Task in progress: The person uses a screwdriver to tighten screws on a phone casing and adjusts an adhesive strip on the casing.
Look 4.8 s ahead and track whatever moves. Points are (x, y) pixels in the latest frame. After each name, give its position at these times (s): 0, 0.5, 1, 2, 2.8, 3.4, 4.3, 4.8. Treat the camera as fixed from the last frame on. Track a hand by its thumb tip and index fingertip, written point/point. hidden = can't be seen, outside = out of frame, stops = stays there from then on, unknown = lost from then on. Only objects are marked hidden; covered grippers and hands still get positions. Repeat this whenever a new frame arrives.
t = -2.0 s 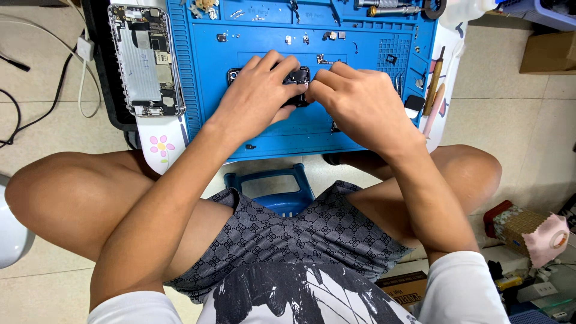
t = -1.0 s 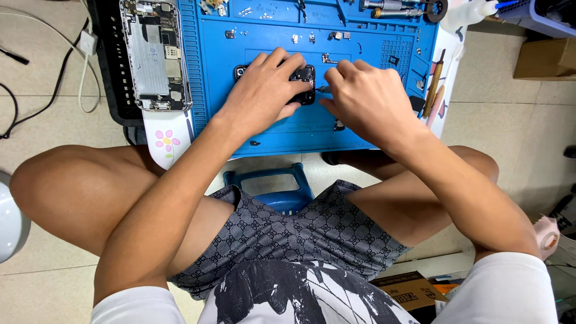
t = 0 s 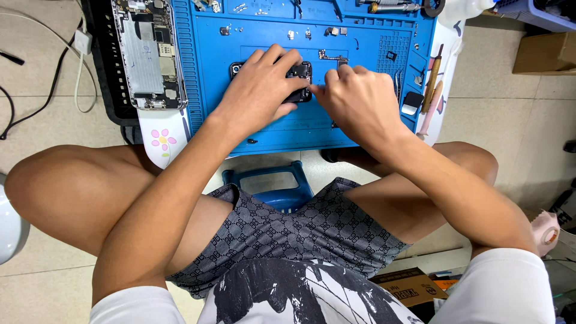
black phone casing: (271, 82) (272, 82) (272, 81) (286, 82) (299, 121) (296, 123) (293, 124) (346, 44)
light blue precision screwdriver: hidden hidden hidden (380, 65) (347, 92) (335, 93) hidden hidden
left hand: (293, 106)/(303, 83) (293, 104)/(296, 86) (294, 104)/(303, 83) (305, 101)/(310, 76) (321, 145)/(341, 120) (320, 146)/(333, 118) (313, 145)/(321, 126) (329, 88)/(303, 38)
right hand: (311, 86)/(341, 95) (304, 71)/(334, 91) (311, 84)/(345, 96) (384, 67)/(376, 60) (352, 123)/(330, 120) (344, 125)/(326, 121) (329, 122)/(338, 144) (363, 94)/(360, 103)

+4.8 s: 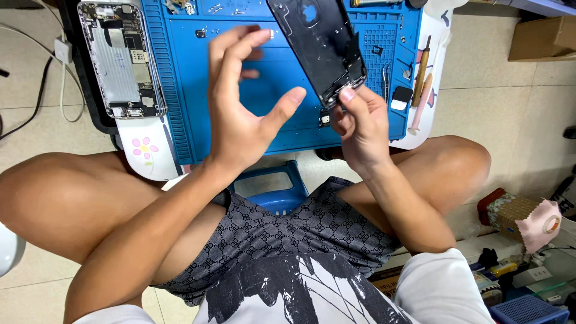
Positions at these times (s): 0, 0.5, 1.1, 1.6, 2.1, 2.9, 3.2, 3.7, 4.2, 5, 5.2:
black phone casing: (320, 40) (271, 59) (291, 79) (293, 90) (296, 89) (297, 84) (300, 88) (303, 83) (301, 85) (326, 68) (350, 50)
left hand: (299, 88)/(268, 37) (288, 77)/(277, 67) (300, 97)/(291, 89) (298, 100)/(296, 91) (300, 102)/(295, 89) (304, 98)/(298, 85) (306, 101)/(303, 88) (308, 119)/(298, 82) (307, 104)/(302, 73) (320, 109)/(306, 65) (325, 116)/(319, 72)
right hand: (341, 91)/(340, 101) (293, 119)/(288, 112) (313, 98)/(312, 95) (310, 102)/(313, 110) (312, 101)/(313, 110) (311, 104)/(318, 112) (316, 97)/(326, 116) (320, 95)/(325, 115) (314, 96)/(323, 114) (338, 83)/(334, 104) (357, 71)/(351, 94)

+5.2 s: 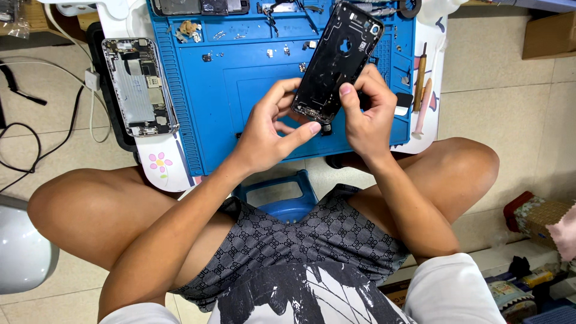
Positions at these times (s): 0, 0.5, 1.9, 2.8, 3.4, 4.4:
black phone casing: (337, 63) (323, 70) (313, 73) (318, 81) (336, 67) (327, 69)
left hand: (318, 126)/(310, 85) (309, 116)/(309, 110) (303, 117)/(300, 110) (306, 123)/(299, 115) (312, 129)/(311, 100) (296, 119)/(298, 104)
right hand: (347, 82)/(344, 103) (332, 88)/(337, 109) (315, 104)/(322, 105) (324, 96)/(329, 120) (342, 83)/(340, 107) (332, 90)/(328, 109)

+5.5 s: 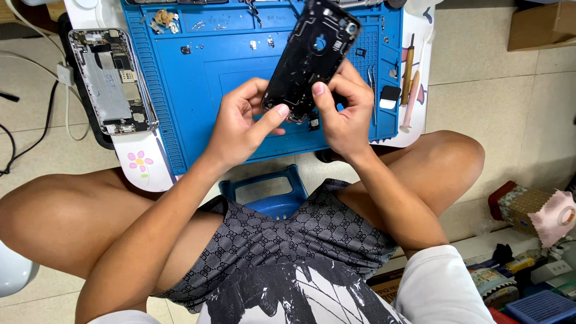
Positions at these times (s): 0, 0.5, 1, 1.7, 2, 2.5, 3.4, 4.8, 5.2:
black phone casing: (311, 59) (232, 45) (225, 40) (242, 54) (246, 56) (235, 54) (250, 91) (244, 91) (245, 94)
light blue precision screwdriver: hidden (357, 57) (403, 118) (325, 145) (322, 144) (356, 135) (383, 82) (375, 89) (370, 89)
left hand: (286, 108)/(284, 97) (261, 81)/(257, 74) (251, 66)/(251, 59) (265, 80)/(263, 70) (269, 80)/(265, 69) (262, 89)/(245, 69) (283, 135)/(260, 86) (270, 112)/(271, 101) (272, 111)/(271, 96)
right hand: (317, 83)/(315, 100) (353, 92)/(339, 65) (411, 117)/(400, 110) (319, 141)/(316, 139) (315, 140)/(312, 139) (350, 129)/(346, 128) (384, 74)/(374, 76) (375, 80)/(365, 81) (369, 81)/(361, 83)

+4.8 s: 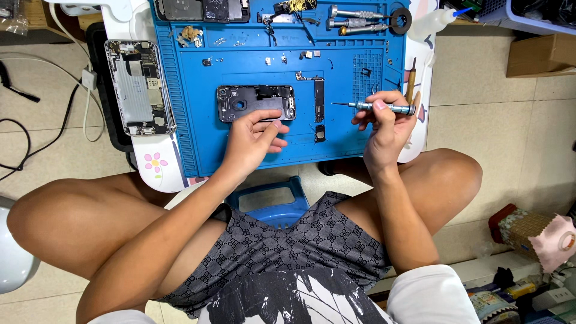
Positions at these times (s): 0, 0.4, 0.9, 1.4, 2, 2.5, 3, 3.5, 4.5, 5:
light blue precision screwdriver: (378, 107) (373, 107) (353, 90) (344, 96) (352, 102) (359, 115) (355, 119) (355, 117) (348, 114) (346, 107)
left hand: (279, 124)/(281, 114) (281, 123)/(280, 109) (278, 105)/(284, 99) (297, 109)/(301, 98) (303, 110)/(306, 105) (311, 121)/(311, 121) (307, 122)/(309, 122) (306, 122)/(308, 122) (301, 118)/(304, 121) (301, 114)/(304, 115)
right hand: (377, 99)/(369, 100) (372, 100)/(364, 101) (340, 85)/(339, 85) (339, 92)/(337, 91) (350, 97)/(346, 98) (351, 114)/(348, 113) (343, 118)/(344, 118) (344, 116)/(344, 116) (333, 112)/(336, 106) (333, 110)/(379, 88)

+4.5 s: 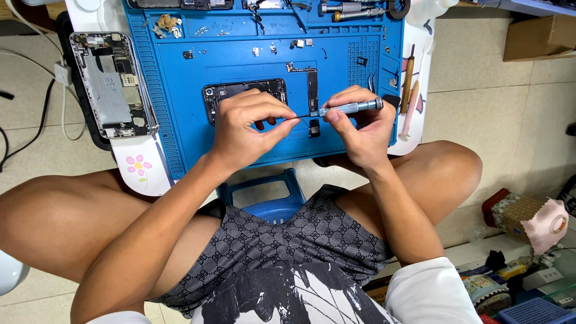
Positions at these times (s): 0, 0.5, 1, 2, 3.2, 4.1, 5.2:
light blue precision screwdriver: (344, 109) (341, 102) (342, 98) (351, 89) (303, 95) (295, 99) hidden
left hand: (292, 115)/(296, 119) (293, 110)/(296, 112) (294, 110)/(296, 112) (275, 101)/(278, 95) (271, 108)/(275, 101) (271, 109)/(275, 101) (270, 109)/(270, 105)
right hand: (327, 107)/(330, 101) (327, 105)/(378, 81) (327, 99)/(377, 71) (338, 89)/(383, 65) (292, 97)/(310, 76) (292, 100)/(297, 81) (285, 100)/(287, 98)

